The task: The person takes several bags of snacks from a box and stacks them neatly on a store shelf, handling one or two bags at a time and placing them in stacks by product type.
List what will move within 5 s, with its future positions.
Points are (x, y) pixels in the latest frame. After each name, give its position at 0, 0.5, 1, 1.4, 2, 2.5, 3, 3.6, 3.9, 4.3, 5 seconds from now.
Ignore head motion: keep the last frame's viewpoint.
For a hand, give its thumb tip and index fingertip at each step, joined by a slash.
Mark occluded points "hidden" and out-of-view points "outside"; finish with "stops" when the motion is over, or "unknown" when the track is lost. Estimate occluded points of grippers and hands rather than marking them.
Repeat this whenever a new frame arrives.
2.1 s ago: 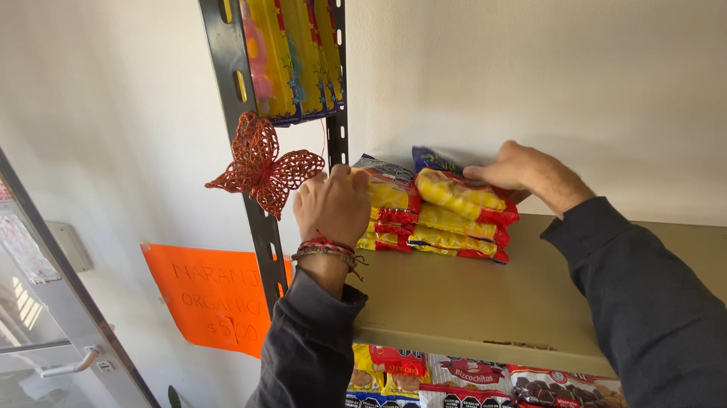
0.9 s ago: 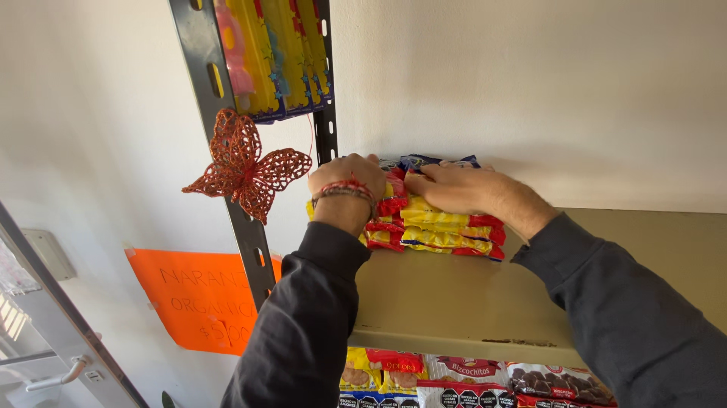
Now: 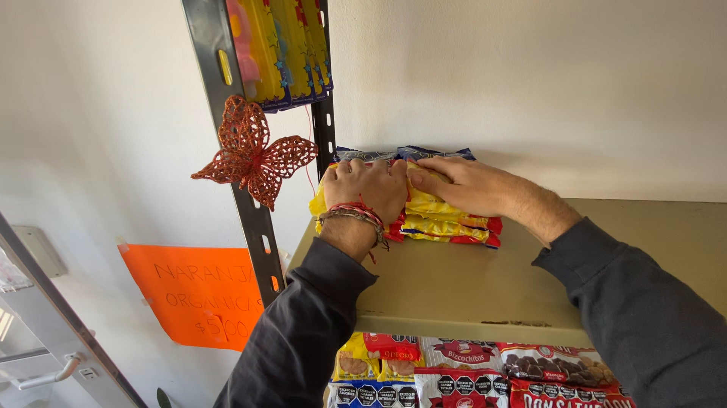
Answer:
yellow, red and blue biscuit bag: (443, 181) (474, 186) stops
yellow, red and blue biscuit bag: (357, 177) (340, 183) stops
9 de Oro Agridulces biscuit bag: hidden hidden hidden outside outside outside outside outside outside outside (468, 203)
left hand: (397, 171)/(380, 174) (416, 190)/(409, 165) outside outside outside outside outside outside outside outside (445, 239)/(433, 203)
right hand: (405, 170)/(415, 164) (497, 177)/(490, 171) outside outside unknown

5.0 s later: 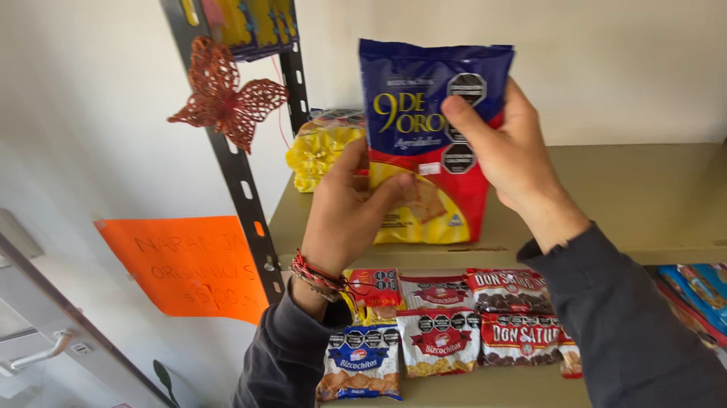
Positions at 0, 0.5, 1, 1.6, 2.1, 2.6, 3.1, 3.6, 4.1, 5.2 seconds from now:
9 de Oro Agridulces biscuit bag: (429, 145) (376, 148) (375, 155) (374, 141) stops
left hand: (410, 178)/(400, 148) (370, 197)/(318, 143) (374, 227)/(325, 167) (362, 212)/(324, 163) (362, 236)/(323, 180) (503, 234)/(499, 233) outside outside outside outside
right hand: (453, 101)/(461, 80) (381, 114)/(405, 96) (411, 188)/(433, 161) (404, 212)/(425, 172) (414, 224)/(431, 189) (511, 228)/(504, 221) outside outside outside outside

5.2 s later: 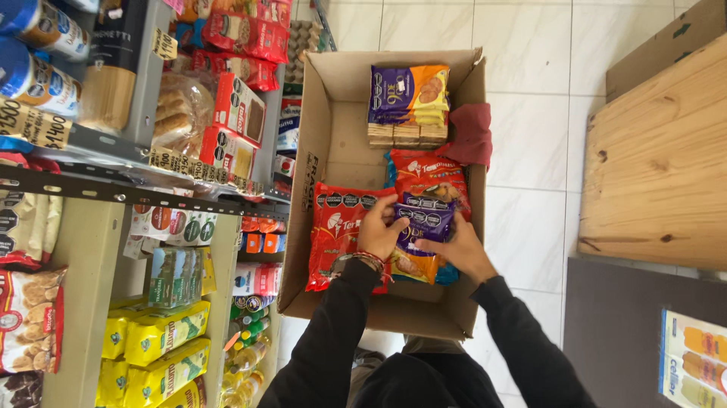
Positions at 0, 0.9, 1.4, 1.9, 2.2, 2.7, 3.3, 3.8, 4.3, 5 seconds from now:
bunch of purple and yellow biscuit bags: (419, 236) (363, 145) (120, 212) hidden hidden hidden hidden hidden hidden hidden
left hand: (407, 221)/(398, 195) (388, 198)/(335, 164) (233, 361)/(78, 184) unknown
right hand: (411, 251)/(432, 217) (409, 125)/(357, 139) (210, 141)/(136, 117) unknown

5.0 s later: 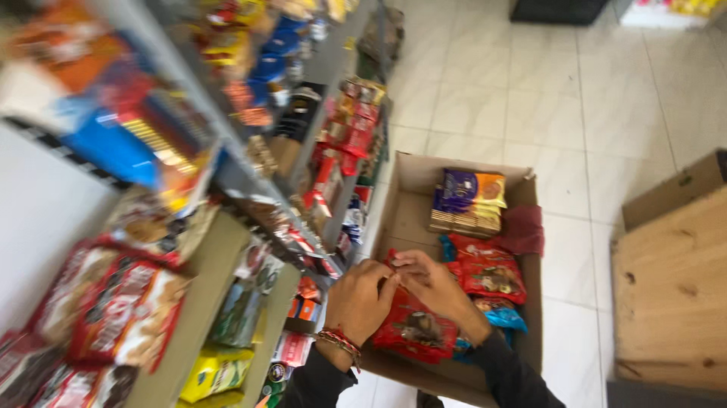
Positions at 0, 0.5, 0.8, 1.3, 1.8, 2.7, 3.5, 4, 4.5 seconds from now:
bunch of purple and yellow biscuit bags: (471, 192) (471, 192) (474, 186) (473, 199) (450, 206) (284, 242) hidden hidden hidden
left hand: (397, 277)/(391, 277) (457, 248)/(448, 248) (467, 202)/(438, 197) (467, 194)/(443, 205) (459, 198)/(429, 197) (272, 239)/(225, 216) unknown
right hand: (402, 277)/(396, 255) (490, 211)/(502, 211) (492, 176)/(499, 190) (483, 197)/(490, 208) (461, 227)/(469, 229) (309, 216)/(286, 211) unknown

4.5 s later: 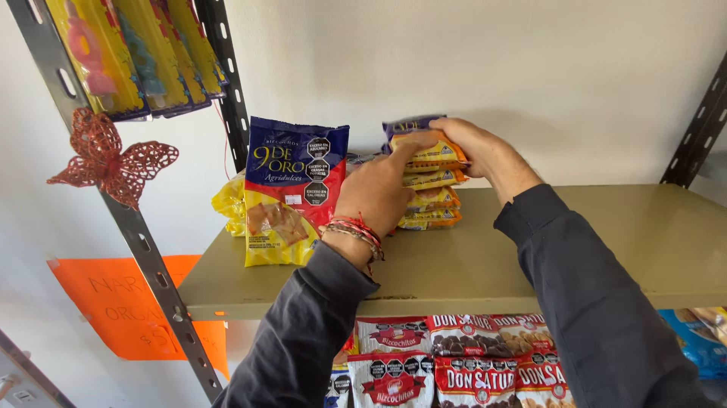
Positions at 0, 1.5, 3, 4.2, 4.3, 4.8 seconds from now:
bunch of purple and yellow biscuit bags: (425, 153) (440, 158) stops
purple 9 de Oro Azucarados bag: outside outside outside outside outside (635, 356)
left hand: (411, 196)/(421, 146) outside outside outside outside (633, 287)/(635, 302)
right hand: (424, 123)/(424, 146) outside outside outside outside (657, 399)/(657, 340)

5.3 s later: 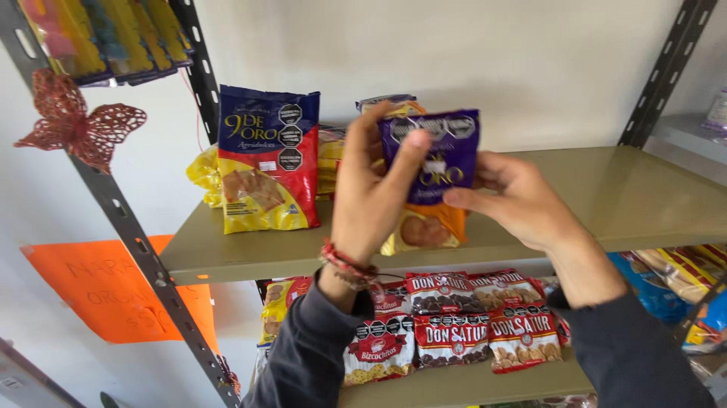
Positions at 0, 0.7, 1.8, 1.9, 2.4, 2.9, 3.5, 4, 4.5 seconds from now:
purple 9 de Oro Azucarados bag: (427, 179) (363, 153) hidden hidden hidden hidden hidden hidden hidden
left hand: (417, 141)/(398, 115) (355, 212)/(355, 207) outside outside outside outside outside outside outside
right hand: (448, 201)/(440, 167) (387, 193)/(406, 155) outside outside outside outside outside outside outside

